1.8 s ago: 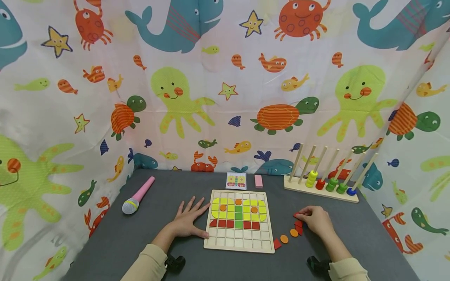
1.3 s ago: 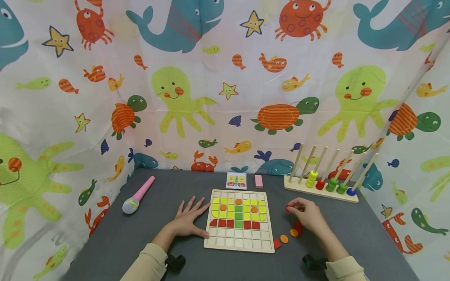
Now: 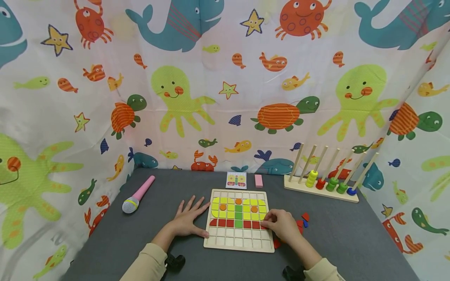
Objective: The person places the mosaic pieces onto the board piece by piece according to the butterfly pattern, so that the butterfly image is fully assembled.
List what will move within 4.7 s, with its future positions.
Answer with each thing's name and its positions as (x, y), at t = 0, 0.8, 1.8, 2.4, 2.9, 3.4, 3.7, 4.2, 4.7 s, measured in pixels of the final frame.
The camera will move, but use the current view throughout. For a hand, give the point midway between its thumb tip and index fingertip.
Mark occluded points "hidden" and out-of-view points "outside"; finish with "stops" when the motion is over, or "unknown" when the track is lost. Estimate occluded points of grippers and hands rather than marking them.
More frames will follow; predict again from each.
red quarter-circle mosaic piece: (305, 216) (305, 216) (299, 208) (273, 225) (265, 233) stops
orange round mosaic piece: (284, 238) (284, 238) (284, 238) (284, 238) (284, 238) (284, 238) (284, 238) (285, 235) (266, 224)
right hand: (263, 220) (297, 209) (298, 209) (274, 221) (267, 230) (269, 226) (279, 228) (285, 232) (269, 219)

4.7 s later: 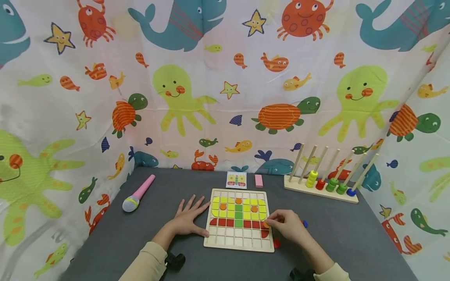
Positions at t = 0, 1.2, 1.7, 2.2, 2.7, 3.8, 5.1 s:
orange round mosaic piece: (266, 224) (256, 233) stops
red quarter-circle mosaic piece: (276, 244) (276, 242) (278, 232) (267, 222) (253, 221) (247, 232) (248, 232)
right hand: (269, 219) (275, 239) (278, 233) (265, 220) (254, 218) (247, 229) (294, 218)

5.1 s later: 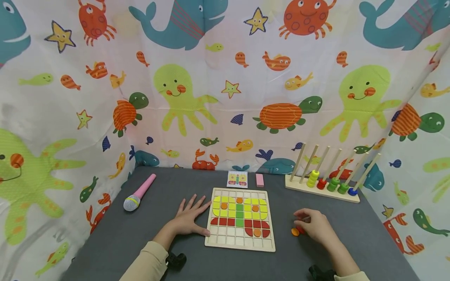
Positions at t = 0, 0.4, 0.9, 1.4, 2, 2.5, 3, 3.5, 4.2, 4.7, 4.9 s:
blue semicircle mosaic piece: hidden (307, 225) (306, 221) (299, 218) (260, 222) (239, 231) stops
red quarter-circle mosaic piece: (300, 222) (300, 222) (300, 222) (300, 222) (300, 222) (300, 222) (300, 222) (300, 222) (300, 221) (291, 211) (281, 210)
right hand: (295, 218) (305, 225) (305, 222) (300, 217) (263, 220) (242, 229) (247, 222) (281, 217) (299, 219) (289, 211) (280, 210)

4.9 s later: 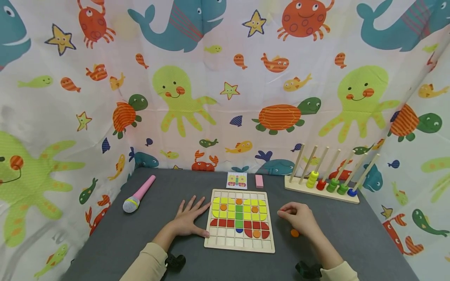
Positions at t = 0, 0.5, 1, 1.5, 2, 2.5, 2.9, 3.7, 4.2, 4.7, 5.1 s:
red quarter-circle mosaic piece: (281, 211) (253, 217) (233, 231) stops
orange round mosaic piece: (295, 233) (295, 233) (295, 233) (295, 233) (295, 233) (294, 232) (294, 232) (297, 231) (299, 230) (306, 235) (313, 239)
right hand: (280, 211) (254, 216) (235, 227) (232, 228) (240, 221) (270, 221) (291, 230) (289, 234) (296, 229) (304, 232) (310, 238)

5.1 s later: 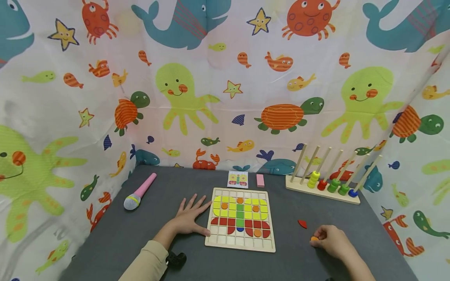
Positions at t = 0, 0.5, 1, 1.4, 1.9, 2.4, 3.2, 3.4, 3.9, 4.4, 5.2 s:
orange round mosaic piece: (314, 239) (270, 211) (224, 226) (222, 230) stops
red quarter-circle mosaic piece: (302, 224) (302, 224) (302, 224) (302, 224) (302, 224) (302, 223) (302, 222) (303, 222) (283, 221) (261, 217) (220, 221)
right hand: (311, 238) (268, 212) (225, 223) (225, 225) (234, 223) (274, 219) (299, 222) (300, 222) (282, 220) (261, 216) (222, 221)

